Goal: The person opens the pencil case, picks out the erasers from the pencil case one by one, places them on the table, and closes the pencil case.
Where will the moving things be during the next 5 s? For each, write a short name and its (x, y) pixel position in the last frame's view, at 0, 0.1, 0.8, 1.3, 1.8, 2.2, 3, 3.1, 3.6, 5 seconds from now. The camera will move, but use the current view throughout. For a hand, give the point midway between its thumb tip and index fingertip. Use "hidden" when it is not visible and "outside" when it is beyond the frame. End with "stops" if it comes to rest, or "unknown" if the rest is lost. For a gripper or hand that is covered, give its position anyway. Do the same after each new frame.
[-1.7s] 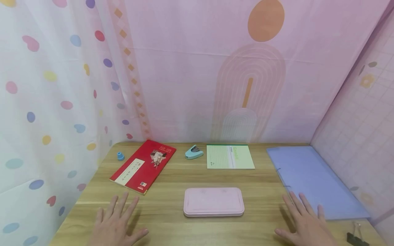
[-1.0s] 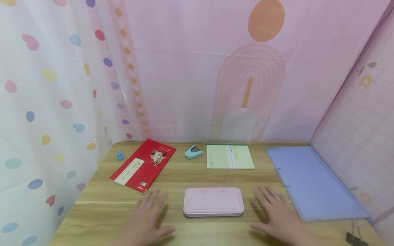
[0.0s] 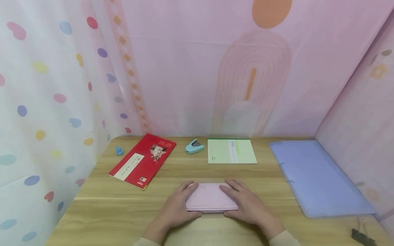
pink pencil case: (212, 197) (211, 197) (211, 197) (212, 197) (214, 197) (214, 197) (214, 188) (214, 188) (214, 187) (198, 185)
left hand: (192, 196) (193, 196) (192, 196) (192, 196) (191, 197) (189, 194) (188, 190) (189, 193) (191, 195) (175, 194)
right hand: (212, 199) (212, 198) (212, 198) (213, 198) (226, 200) (229, 191) (229, 165) (229, 165) (226, 194) (213, 181)

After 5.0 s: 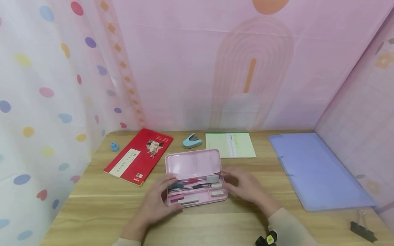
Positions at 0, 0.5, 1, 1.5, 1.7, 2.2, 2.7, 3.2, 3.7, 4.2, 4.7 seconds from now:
gray eraser: (212, 179) (212, 179) (212, 178) (247, 172) (247, 172) (243, 167) stops
right hand: (211, 177) (207, 177) (207, 179) (241, 169) (241, 169) (234, 167) (233, 165) (211, 185) (207, 186) (206, 186) (210, 180)

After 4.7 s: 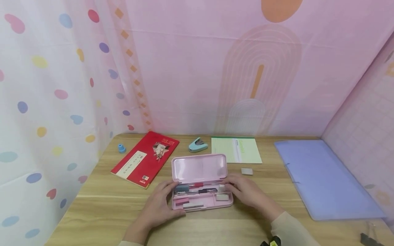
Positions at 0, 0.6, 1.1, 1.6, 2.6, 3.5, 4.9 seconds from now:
small white eraser: (221, 188) (250, 195) (248, 182) stops
dark blue eraser: (182, 189) (182, 189) (182, 189) (182, 189) (182, 188) (233, 187) (249, 190)
right hand: (215, 184) (240, 192) (240, 183) (239, 179) (178, 187) (226, 187) (242, 189)

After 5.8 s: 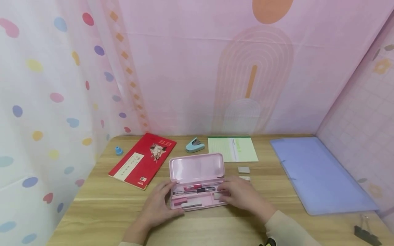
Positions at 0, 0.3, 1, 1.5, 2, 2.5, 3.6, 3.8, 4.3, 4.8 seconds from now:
cream eraser: (218, 195) (218, 195) (223, 194) (253, 208) (248, 198) stops
long white eraser: (191, 204) (191, 204) (191, 204) (191, 204) (191, 204) (191, 204) (190, 204) (190, 204) (231, 202) (253, 209)
right hand: (209, 194) (209, 195) (215, 196) (244, 207) (243, 198) (243, 197) (187, 202) (187, 202) (226, 200) (248, 206)

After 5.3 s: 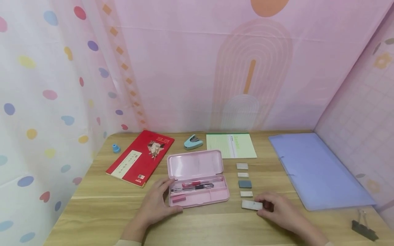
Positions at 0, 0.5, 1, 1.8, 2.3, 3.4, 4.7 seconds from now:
pink eraser: (179, 199) (179, 199) (179, 199) (179, 199) (178, 199) (257, 221) (252, 220)
right hand: (245, 206) (244, 206) (244, 204) (193, 194) (171, 198) (247, 219) (240, 219)

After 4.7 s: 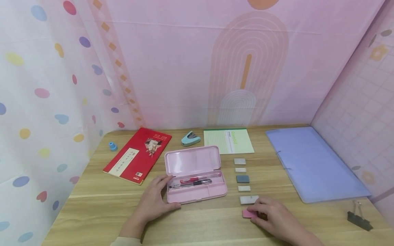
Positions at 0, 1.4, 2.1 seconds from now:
pink pencil case: (195, 177) (196, 178) (196, 188)
left hand: (169, 188) (163, 164) (168, 183)
right hand: (238, 214) (209, 159) (210, 177)

